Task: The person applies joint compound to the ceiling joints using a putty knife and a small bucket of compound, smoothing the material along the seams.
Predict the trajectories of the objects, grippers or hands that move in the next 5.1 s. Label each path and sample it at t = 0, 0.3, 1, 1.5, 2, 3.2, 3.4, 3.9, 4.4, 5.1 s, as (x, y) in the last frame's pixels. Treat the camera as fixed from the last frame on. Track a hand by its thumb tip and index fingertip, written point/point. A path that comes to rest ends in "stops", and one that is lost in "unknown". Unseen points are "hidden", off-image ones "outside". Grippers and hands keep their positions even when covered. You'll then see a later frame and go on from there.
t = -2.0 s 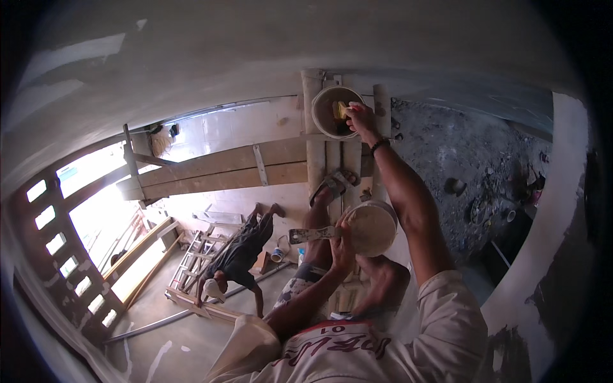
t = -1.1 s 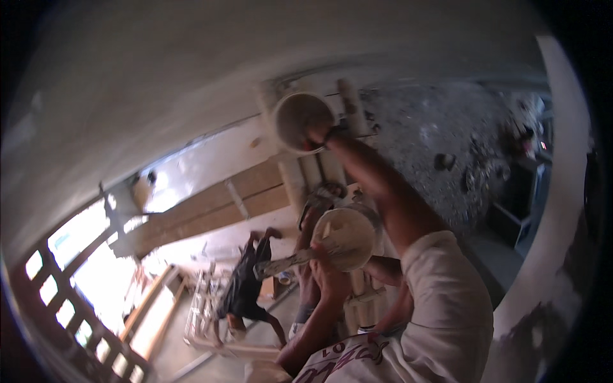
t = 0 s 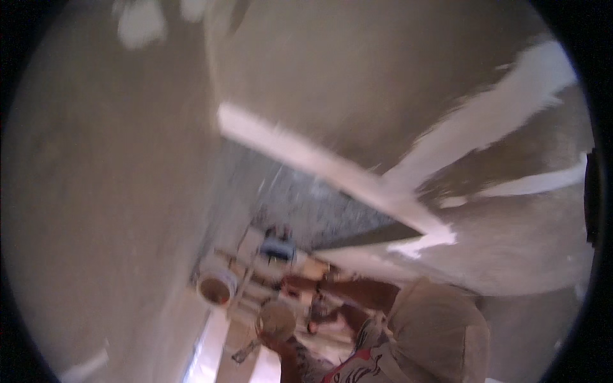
small white bucket of joint compound: (276, 321) (334, 275) (572, 127) (561, 121) (564, 122) (571, 131) stops
compound-covered putty knife: (247, 350) (277, 271) hidden hidden hidden hidden hidden hidden hidden hidden
left hand: (273, 326)/(267, 323) (327, 250)/(316, 240) unknown
right hand: (276, 280)/(279, 283) (400, 267)/(396, 259) unknown

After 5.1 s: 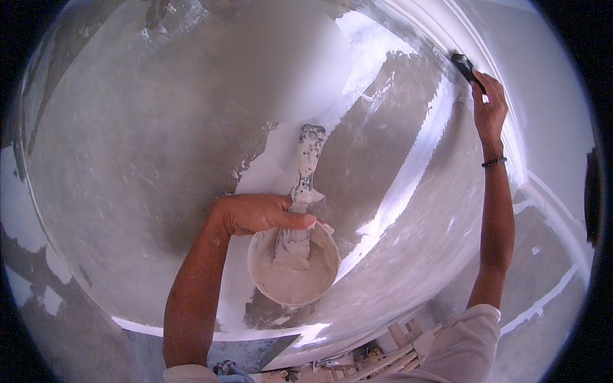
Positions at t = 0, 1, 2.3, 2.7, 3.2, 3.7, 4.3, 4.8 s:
black sanding sponge: (465, 69) (466, 58) (415, 9) (448, 43) (415, 22) (418, 25) (441, 52) (398, 26)
right hand: (473, 82)/(475, 69) (474, 73)/(475, 59) (434, 32)/(431, 18) (456, 63)/(457, 50) (433, 40)/(430, 26) (432, 46)/(438, 32) (450, 68)/(453, 55) (420, 46)/(419, 29)

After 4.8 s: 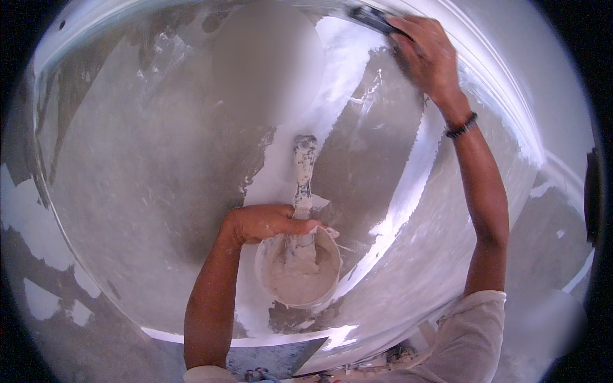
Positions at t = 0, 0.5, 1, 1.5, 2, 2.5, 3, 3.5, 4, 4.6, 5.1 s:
small white bucket of joint compound: (299, 266) (284, 267) (285, 264) (290, 265) (288, 267) (299, 265) (302, 265) (305, 265) stops
compound-covered putty knife: (303, 193) (287, 191) (285, 190) (292, 191) (292, 194) (303, 194) (304, 192) (307, 192) stops
black sanding sponge: (373, 19) (455, 56) outside outside outside (435, 1) outside outside (484, 28) outside outside
left hand: (313, 225)/(320, 233) (299, 228)/(306, 233) (299, 224)/(305, 230) (310, 224)/(314, 233) (306, 228)/(310, 232) (315, 227)/(322, 233) (314, 227)/(318, 233) (317, 225)/(321, 235) stops
right hand: (400, 34)/(393, 17) (462, 73)/(465, 60) (409, 1)/outside outside outside (457, 19)/(452, 4) outside outside (490, 42)/(489, 28) (456, 7)/outside (436, 2)/outside

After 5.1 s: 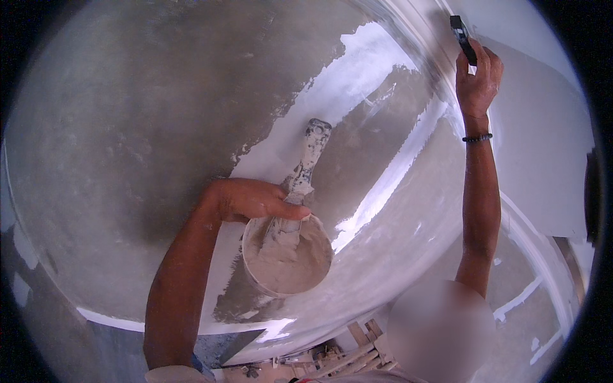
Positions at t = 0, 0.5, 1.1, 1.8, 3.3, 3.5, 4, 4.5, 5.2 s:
small white bucket of joint compound: (287, 254) (287, 254) (283, 254) (281, 254) (283, 253) (279, 253) (283, 252) (280, 252) (272, 252)
compound-covered putty knife: (302, 177) (301, 177) (298, 179) (296, 176) (298, 177) (295, 175) (299, 177) (295, 177) (287, 178)
black sanding sponge: (462, 37) (453, 29) (454, 34) (453, 28) (458, 59) (461, 42) (460, 68) (444, 41) (431, 28)
left hand: (315, 213)/(296, 226) (310, 209)/(295, 226) (309, 215)/(289, 222) (307, 213)/(291, 220) (309, 213)/(295, 221) (306, 215)/(294, 219) (311, 214)/(294, 221) (308, 214)/(294, 222) (301, 211)/(296, 221)
right hand: (463, 52)/(470, 38) (453, 44)/(457, 29) (454, 46)/(459, 35) (452, 36)/(458, 25) (467, 75)/(470, 57) (463, 58)/(469, 41) (464, 82)/(468, 66) (452, 59)/(453, 43) (443, 46)/(444, 32)

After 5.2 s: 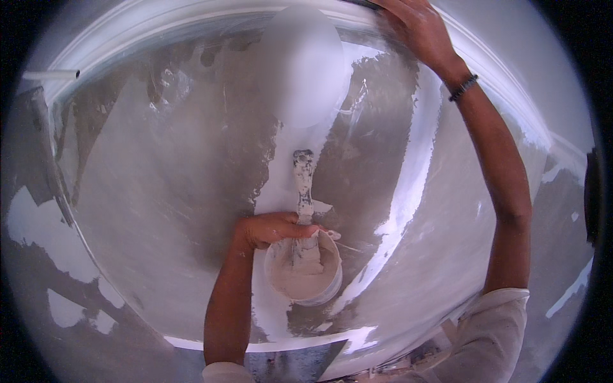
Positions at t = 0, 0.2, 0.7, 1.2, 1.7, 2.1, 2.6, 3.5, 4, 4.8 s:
small white bucket of joint compound: (304, 268) (303, 269) (302, 267) (287, 272) (290, 270) (294, 270) (300, 270) (305, 270) (298, 271) (280, 274)
compound-covered putty knife: (305, 203) (306, 203) (304, 202) (287, 204) (291, 204) (295, 202) (305, 204) (308, 204) (299, 204) (274, 205)
black sanding sponge: (368, 3) (428, 26) (348, 7) (381, 31) (409, 57) (358, 21) (435, 48) (441, 51) (357, 24) (453, 154)
left hand: (318, 229)/(325, 237) (319, 230)/(325, 239) (319, 231)/(327, 237) (296, 235)/(303, 239) (299, 234)/(308, 240) (308, 234)/(314, 237) (317, 233)/(323, 239) (319, 235)/(326, 239) (311, 234)/(317, 239) (283, 239)/(293, 245)
right hand: (391, 13)/outside (437, 42)/(429, 25) (372, 16)/(363, 2) (430, 43)/(425, 31) (423, 73)/(420, 59) (382, 33)/(376, 19) (451, 61)/(446, 44) (451, 66)/(447, 48) (390, 36)/(383, 24) (452, 164)/(461, 155)

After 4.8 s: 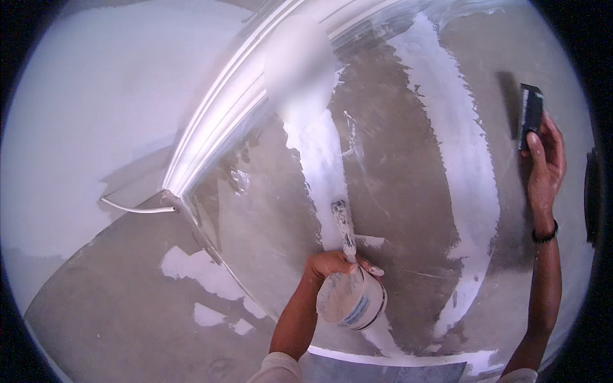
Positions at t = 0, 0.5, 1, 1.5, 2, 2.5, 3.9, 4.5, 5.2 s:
small white bucket of joint compound: (351, 298) (354, 299) (367, 292) (375, 292) (374, 294) (374, 293) (368, 294) stops
compound-covered putty knife: (348, 239) (352, 239) (367, 235) (374, 233) (376, 238) (376, 236) (370, 236) (373, 232) (373, 238)
black sanding sponge: (530, 116) (533, 114) (328, 67) (269, 40) (261, 54) (298, 45) (269, 51) (264, 54) (295, 55)
left hand: (354, 269)/(371, 271) (357, 269)/(373, 271) (373, 263)/(389, 265) (379, 261)/(391, 264) (380, 262)/(395, 262) (380, 265)/(396, 266) (375, 262)/(389, 268) (379, 265)/(394, 267) (377, 267)/(393, 270)
right hand: (532, 135)/(541, 112) (534, 130)/(543, 111) (326, 81)/(356, 54) (256, 48)/(299, 32) (244, 63)/(282, 43) (304, 50)/(294, 17) (256, 49)/(299, 25) (250, 57)/(289, 35) (281, 62)/(319, 38)

